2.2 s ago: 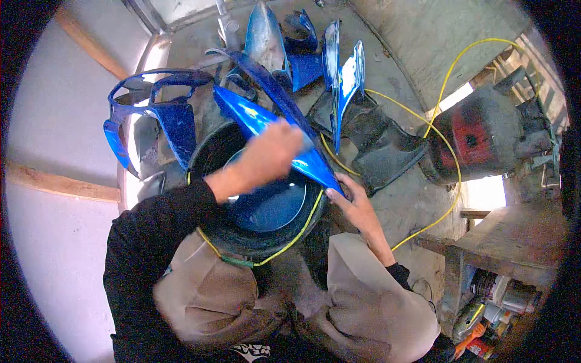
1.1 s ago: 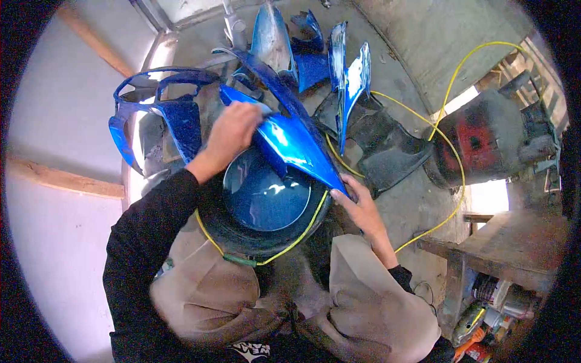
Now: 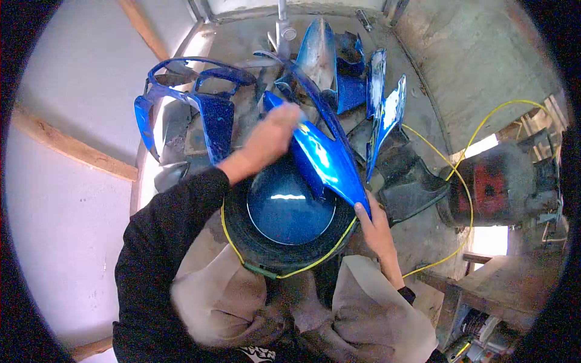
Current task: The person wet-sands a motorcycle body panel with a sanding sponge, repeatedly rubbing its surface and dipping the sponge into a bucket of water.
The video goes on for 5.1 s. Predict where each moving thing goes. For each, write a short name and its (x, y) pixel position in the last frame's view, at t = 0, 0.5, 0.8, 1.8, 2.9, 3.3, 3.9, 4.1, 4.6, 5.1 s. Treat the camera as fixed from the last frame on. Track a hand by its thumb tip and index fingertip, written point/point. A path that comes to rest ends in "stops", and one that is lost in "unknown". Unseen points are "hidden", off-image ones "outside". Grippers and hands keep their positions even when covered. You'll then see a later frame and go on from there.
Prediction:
light blue sanding sponge: (297, 115) (322, 146) (283, 101) (281, 100) (336, 177) (306, 123) (345, 197) (325, 132) (347, 165) (363, 211)
left hand: (289, 127)/(301, 109) (307, 159)/(325, 145) (286, 117)/(296, 103) (281, 114)/(291, 99) (317, 185)/(336, 173) (297, 137)/(311, 120) (325, 195)/(349, 184) (314, 144)/(331, 130) (330, 174)/(351, 157) (341, 211)/(370, 197)
right hand: (357, 203)/(365, 186) (357, 202)/(364, 187) (357, 203)/(364, 186) (358, 201)/(365, 186) (357, 202)/(364, 185) (356, 203)/(364, 187) (359, 203)/(366, 187) (358, 205)/(367, 187) (346, 224)/(368, 192) (346, 224)/(365, 196)

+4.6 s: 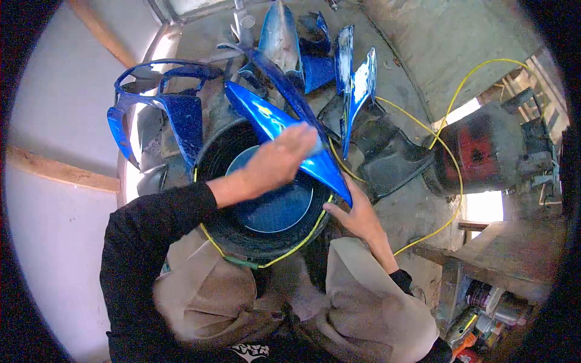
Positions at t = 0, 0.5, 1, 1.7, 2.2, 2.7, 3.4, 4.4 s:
light blue sanding sponge: (314, 143) (338, 189) (317, 158) (279, 111) (285, 120) (298, 137) (261, 95) (239, 87)
left hand: (298, 154)/(318, 134) (314, 191)/(343, 173) (296, 167)/(318, 152) (269, 123)/(282, 107) (273, 136)/(288, 120) (284, 151)/(298, 133) (253, 106)/(263, 93) (241, 100)/(247, 87)
right hand: (323, 204)/(343, 168) (323, 204)/(340, 173) (322, 203)/(339, 175) stops

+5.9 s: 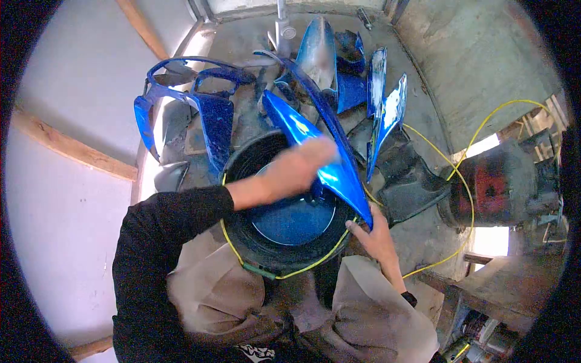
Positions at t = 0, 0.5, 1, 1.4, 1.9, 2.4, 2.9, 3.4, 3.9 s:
light blue sanding sponge: (332, 153) (336, 164) (338, 164) (321, 131) (320, 130) (325, 135) (326, 135) (307, 117) (323, 131)
left hand: (316, 164)/(333, 152) (316, 173)/(338, 160) (322, 169)/(340, 159) (308, 141)/(320, 129) (311, 139)/(320, 124) (314, 142)/(324, 130) (320, 141)/(325, 129) (300, 124)/(305, 113) (317, 137)/(319, 130)

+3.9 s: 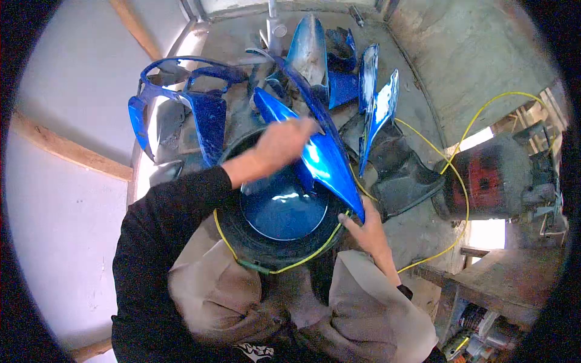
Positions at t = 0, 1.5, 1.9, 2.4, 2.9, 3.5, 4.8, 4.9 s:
light blue sanding sponge: (313, 126) (310, 131) (289, 111) (283, 104) (302, 120) (328, 183) (318, 149) (333, 195)
left hand: (308, 132)/(309, 125) (292, 139)/(310, 126) (283, 118)/(291, 105) (285, 108)/(288, 98) (292, 133)/(305, 117) (309, 186)/(334, 175) (303, 161)/(321, 148) (313, 197)/(341, 190)

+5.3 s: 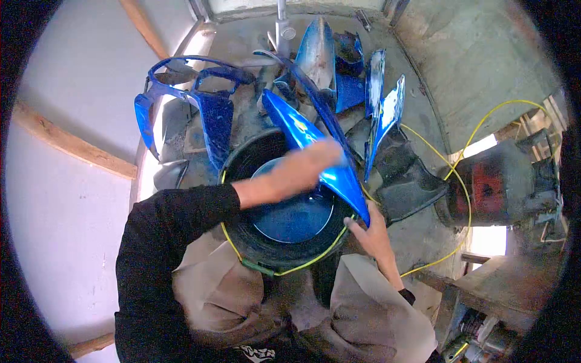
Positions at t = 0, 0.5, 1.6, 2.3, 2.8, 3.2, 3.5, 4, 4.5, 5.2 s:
light blue sanding sponge: (338, 157) (336, 177) (295, 113) (324, 190) (330, 192) (340, 201) (281, 99) (286, 103) (276, 99) (329, 179)
left hand: (318, 166)/(339, 152) (318, 178)/(336, 168) (287, 122)/(299, 103) (307, 188)/(335, 181) (313, 185)/(337, 175) (321, 188)/(344, 175) (279, 110)/(285, 94) (287, 121)/(296, 104) (276, 108)/(284, 93) (314, 176)/(333, 164)

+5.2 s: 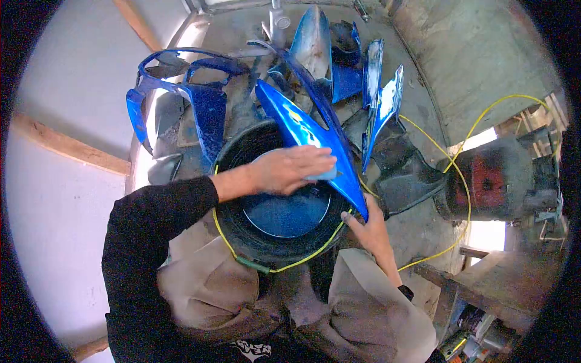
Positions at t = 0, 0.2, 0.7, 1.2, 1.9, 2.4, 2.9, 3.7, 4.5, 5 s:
light blue sanding sponge: (325, 172) (277, 90) (297, 105) (311, 115) (347, 201) (338, 154) (332, 187) (300, 110) (293, 99) (266, 175)
left hand: (308, 169)/(329, 156) (276, 96)/(284, 84) (293, 116)/(303, 99) (304, 126)/(314, 109) (327, 198)/(357, 190) (320, 163)/(344, 150) (317, 189)/(343, 179) (292, 121)/(303, 104) (284, 108)/(297, 93) (275, 170)/(268, 167)

